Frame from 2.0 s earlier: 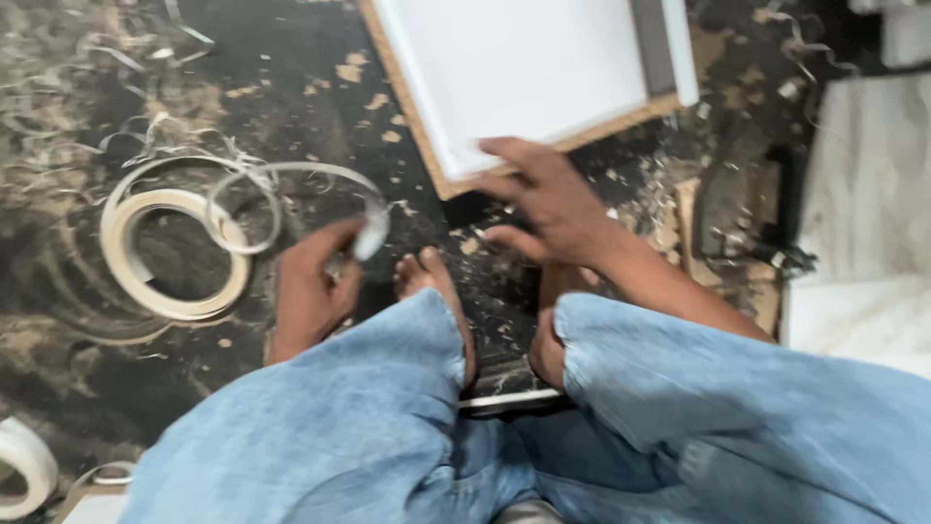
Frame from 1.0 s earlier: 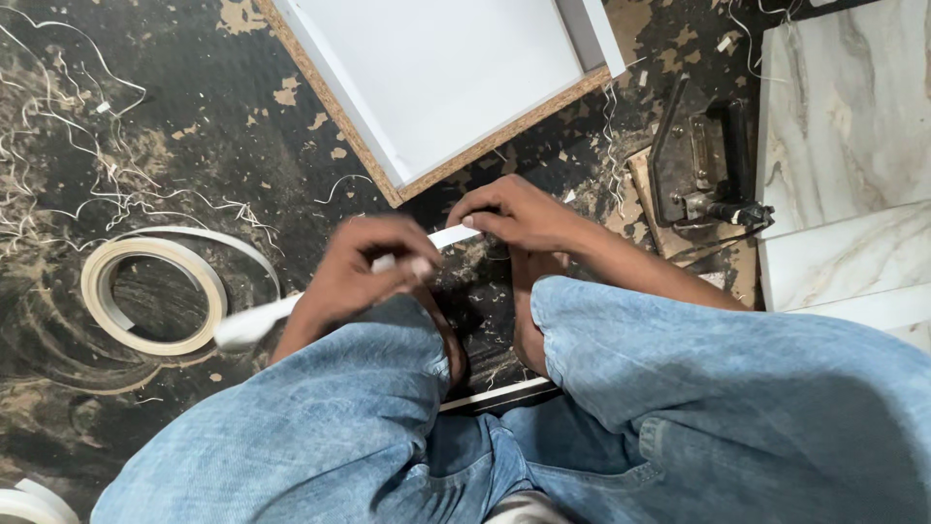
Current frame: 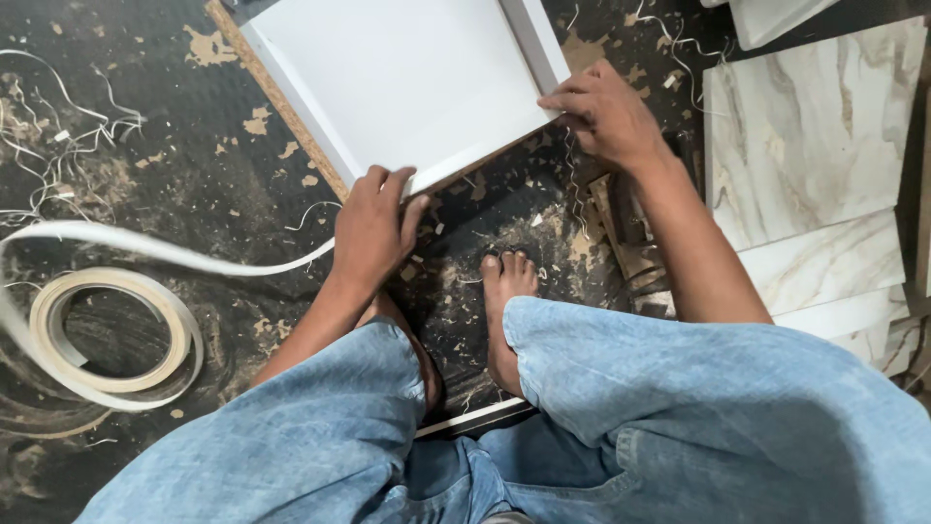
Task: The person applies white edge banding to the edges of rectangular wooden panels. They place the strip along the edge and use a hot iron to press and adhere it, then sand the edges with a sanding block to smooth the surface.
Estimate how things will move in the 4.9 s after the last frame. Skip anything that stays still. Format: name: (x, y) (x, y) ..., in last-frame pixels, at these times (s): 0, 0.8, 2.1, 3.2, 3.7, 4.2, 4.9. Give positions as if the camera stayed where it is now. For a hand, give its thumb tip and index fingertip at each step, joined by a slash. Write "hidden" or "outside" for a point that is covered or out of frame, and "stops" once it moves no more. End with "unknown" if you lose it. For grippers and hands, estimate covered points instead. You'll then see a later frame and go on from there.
roll of white edge banding: (111, 329) (143, 328) (145, 323) (132, 331) (113, 330) (74, 342) (53, 346)
metal iron with black handle: (647, 218) (647, 218) (632, 174) (545, 148) (496, 168) (388, 199) (312, 213)
left hand: (420, 200)/(408, 173) (513, 178)/(528, 151) (519, 172)/(522, 160) (488, 176)/(491, 159) (443, 190)/(445, 171) (351, 219)/(345, 206) (332, 218)/(329, 213)
right hand: (559, 121)/(540, 100) (551, 156)/(546, 124) (666, 131)/(658, 170) (546, 108)/(573, 156) (486, 131)/(518, 177) (387, 151)/(417, 189) (332, 165)/(366, 198)

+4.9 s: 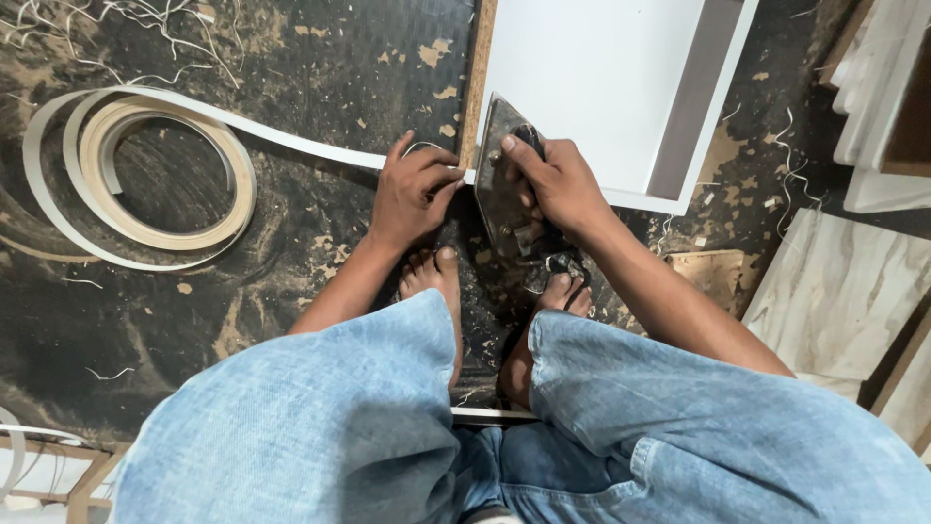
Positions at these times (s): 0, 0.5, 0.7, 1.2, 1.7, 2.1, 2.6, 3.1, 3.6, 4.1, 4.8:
metal iron with black handle: (516, 182) (512, 182) (512, 183) (511, 183) (511, 185) (508, 183) (510, 182) (511, 183) (514, 182) (530, 185) (634, 214)
left hand: (459, 183)/(459, 177) (458, 181)/(460, 178) (458, 181)/(460, 178) (460, 182)/(460, 178) (453, 166)/(443, 173) (454, 166)/(443, 171) (463, 202)/(452, 203) (428, 210)/(457, 168) (427, 214)/(457, 163) (456, 198)/(456, 161) (486, 199)/(484, 191)
right hand: (509, 141)/(516, 183) (503, 139)/(510, 181) (503, 136)/(508, 181) (503, 138)/(510, 183) (502, 139)/(509, 183) (502, 137)/(509, 181) (502, 140)/(510, 184) (502, 139)/(513, 181) (505, 138)/(517, 182) (519, 146)/(530, 188) (642, 163)/(641, 210)

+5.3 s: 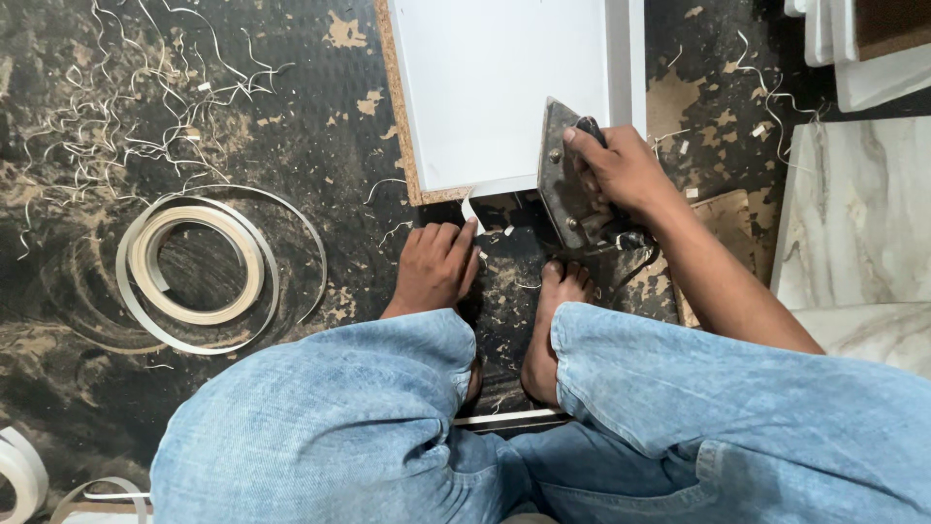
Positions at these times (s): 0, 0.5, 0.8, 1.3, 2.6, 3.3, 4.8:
metal iron with black handle: (582, 178) (570, 178) (503, 183) (434, 187) (618, 173) (641, 169) (755, 220)
left hand: (475, 252)/(471, 221) (417, 199)/(400, 178) (418, 200)/(394, 172) (404, 213)/(391, 187) (460, 207)/(453, 188) (551, 192)/(539, 184) (572, 195)/(563, 175)
right hand: (568, 133)/(588, 177) (567, 133)/(580, 175) (500, 150)/(522, 187) (419, 158)/(447, 191) (606, 134)/(617, 176) (610, 132)/(626, 177) (603, 186)/(601, 151)

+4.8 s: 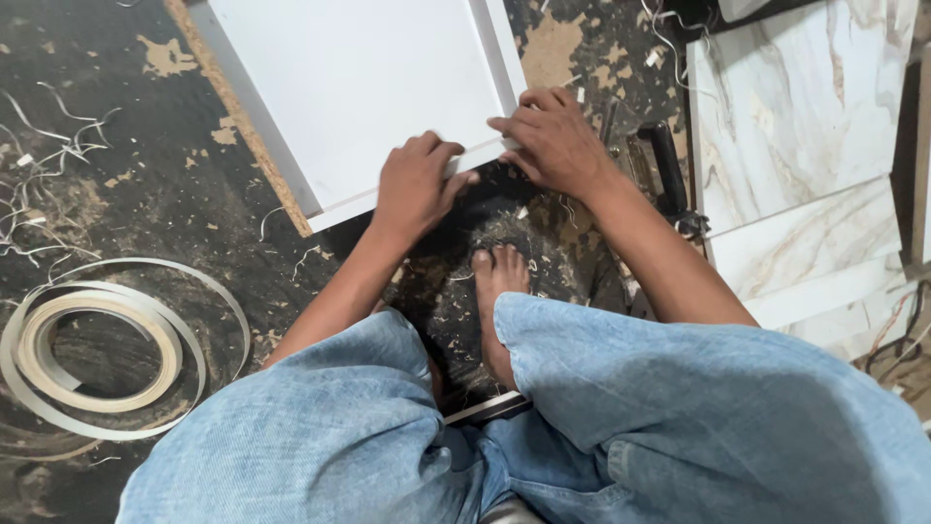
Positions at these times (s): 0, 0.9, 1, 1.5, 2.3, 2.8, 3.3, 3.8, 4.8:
white wooden drawer box: (364, 84) (364, 84) (364, 84) (364, 84) (399, 62) (397, 55) (383, 18) stops
roll of white edge banding: (100, 349) (100, 349) (100, 349) (100, 349) (100, 349) (46, 306) (60, 375) (89, 358) (58, 357)
left hand: (471, 176)/(456, 156) (363, 159)/(357, 173) (370, 169)/(363, 175) (325, 139)/(283, 73) (247, 219)/(240, 196) (199, 231)/(178, 215) (391, 206)/(378, 198) (343, 186)/(338, 169) (330, 191)/(330, 186)
right hand: (504, 156)/(491, 119) (482, 181)/(460, 109) (478, 185)/(454, 115) (430, 182)/(397, 109) (399, 210)/(384, 150) (487, 176)/(472, 164) (463, 203)/(445, 157) (542, 158)/(550, 144) (521, 119)/(521, 100)

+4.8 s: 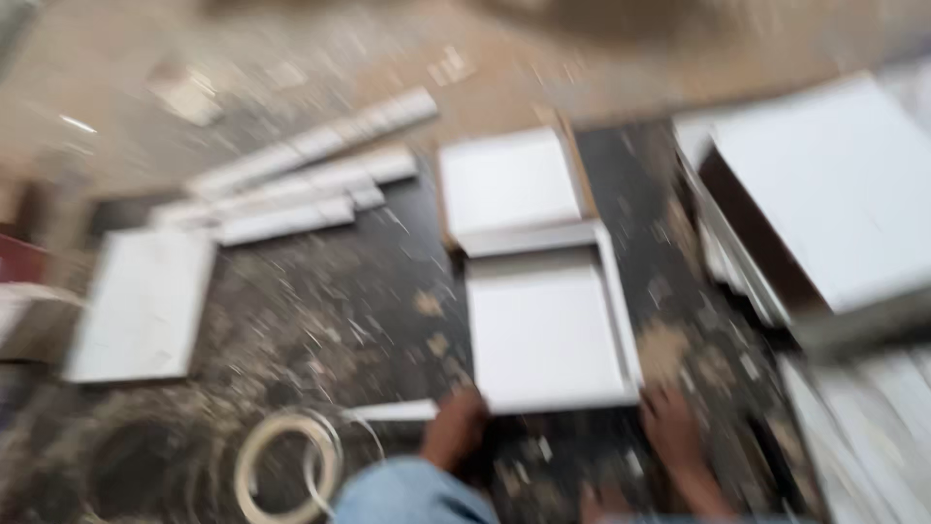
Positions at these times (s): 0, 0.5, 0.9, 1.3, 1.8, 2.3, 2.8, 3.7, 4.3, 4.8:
roll of white edge banding: (291, 466) (343, 459) (353, 444) (361, 439) (360, 448) (350, 452) (345, 449) (340, 454) (321, 457) (304, 461)
metal iron with black handle: (764, 469) (764, 469) (764, 469) (764, 469) (747, 462) (685, 416) (654, 397) (610, 392) (560, 393) (526, 400)
left hand: (486, 412)/(488, 409) (496, 431)/(493, 412) (620, 423)/(632, 404) (622, 418)/(630, 403) (633, 412)/(621, 411) (636, 412)/(623, 409) (617, 420)/(617, 413) (569, 421)/(572, 408) (547, 421)/(551, 414) (520, 426)/(521, 418)
right hand: (642, 399)/(643, 385) (649, 409)/(648, 399) (658, 417)/(651, 404) (654, 414)/(652, 404) (782, 447)/(779, 462) (698, 407)/(714, 439) (663, 386)/(684, 410) (616, 379)/(640, 412) (586, 377)/(601, 408) (552, 384)/(570, 412)

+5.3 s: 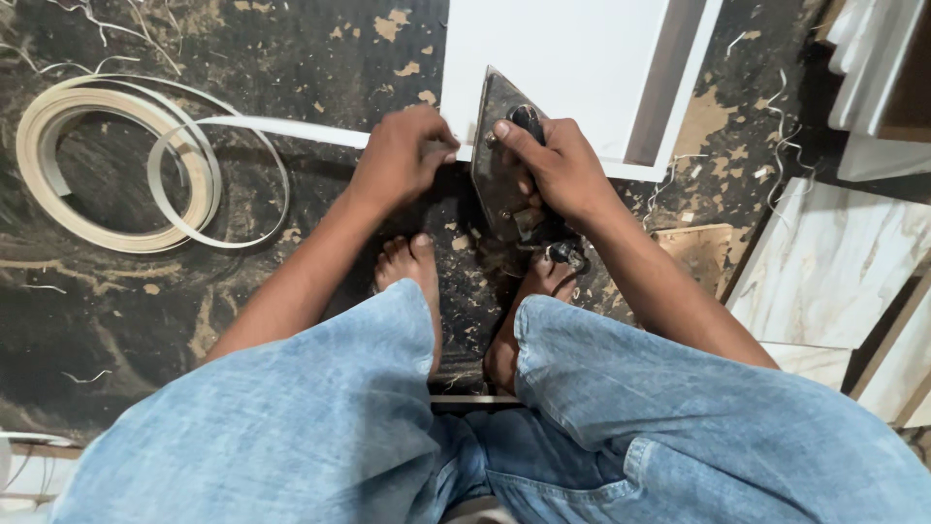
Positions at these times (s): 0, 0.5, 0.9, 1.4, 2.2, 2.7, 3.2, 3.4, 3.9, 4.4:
metal iron with black handle: (515, 160) (490, 156) (478, 152) (477, 155) (477, 154) (478, 151) (482, 154) (482, 156) (589, 172) (603, 174)
right hand: (503, 124)/(515, 167) (478, 117)/(493, 161) (465, 113)/(479, 158) (464, 113)/(480, 157) (461, 114)/(478, 158) (459, 112)/(476, 157) (462, 113)/(480, 156) (457, 113)/(476, 157) (588, 116)/(584, 160) (597, 116)/(589, 159)

